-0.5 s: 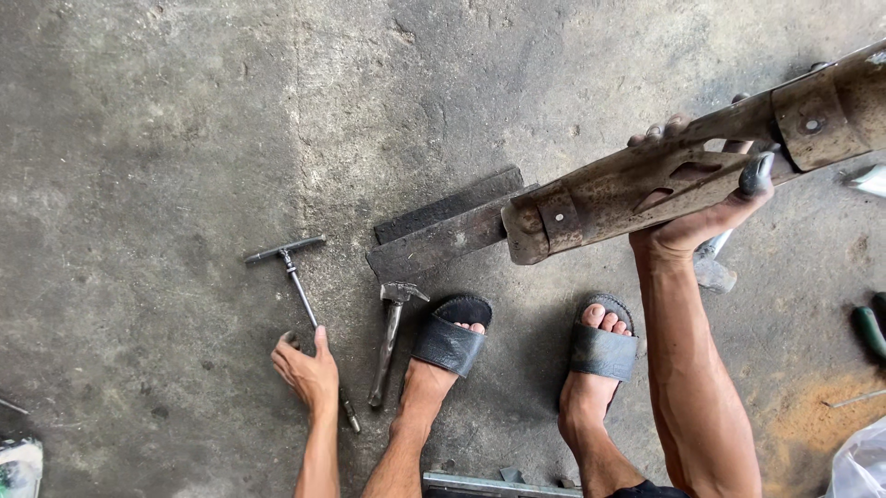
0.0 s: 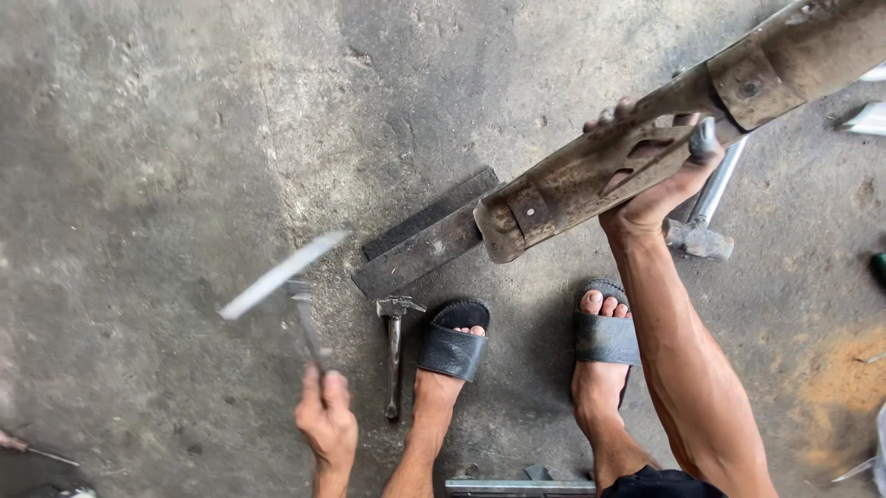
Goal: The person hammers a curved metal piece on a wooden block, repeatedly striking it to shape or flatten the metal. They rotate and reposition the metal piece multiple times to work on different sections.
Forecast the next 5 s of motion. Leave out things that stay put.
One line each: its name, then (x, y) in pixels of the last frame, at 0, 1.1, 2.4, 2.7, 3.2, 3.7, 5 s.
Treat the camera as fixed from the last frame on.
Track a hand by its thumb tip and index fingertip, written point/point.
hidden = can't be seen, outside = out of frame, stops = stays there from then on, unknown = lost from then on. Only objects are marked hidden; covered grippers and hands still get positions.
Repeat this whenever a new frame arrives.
curved rusty metal exhaust shield: (685, 127) (679, 120) (701, 131) (696, 125) (682, 147) (679, 148) (677, 159)
T-handle socket wrench: (305, 318) (381, 428) (396, 423) (388, 366) (435, 294) (450, 313) (443, 291)
left hand: (334, 376)/(326, 354) (382, 389)/(387, 384) (413, 354)/(406, 328) (394, 380)/(378, 358) (416, 358)/(408, 326) (427, 354)/(418, 328) (425, 348)/(417, 321)
right hand: (711, 132)/(649, 103) (664, 138)/(620, 111) (675, 152)/(646, 114) (675, 147)/(644, 111) (696, 142)/(665, 139) (702, 143)/(642, 138) (694, 154)/(665, 149)

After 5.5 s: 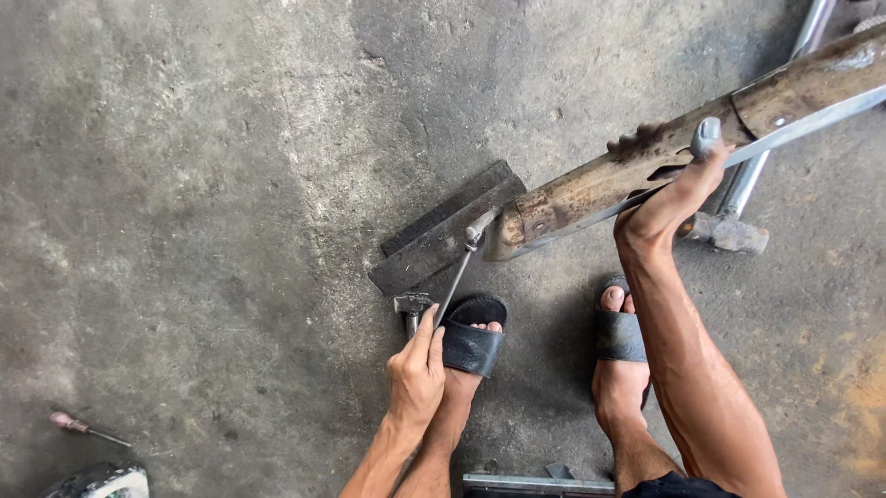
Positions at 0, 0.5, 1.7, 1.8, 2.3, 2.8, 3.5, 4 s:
curved rusty metal exhaust shield: (692, 145) (705, 135) (649, 125) (648, 128) (639, 137) (645, 182) (591, 231) (593, 227)
T-handle socket wrench: (455, 284) (443, 281) (457, 297) (451, 353) (449, 283) (446, 345) (457, 305) (464, 338)
left hand: (441, 333)/(435, 306) (424, 340)/(416, 310) (435, 353)/(425, 325) (432, 363)/(420, 337) (434, 333)/(428, 307) (428, 366)/(419, 341) (425, 361)/(425, 339) (433, 368)/(424, 345)
right hand: (718, 140)/(687, 144) (753, 147)/(732, 62) (597, 137)/(610, 90) (603, 129)/(621, 85) (596, 134)/(615, 90) (600, 204)/(650, 167) (539, 247)/(569, 174) (554, 247)/(563, 188)

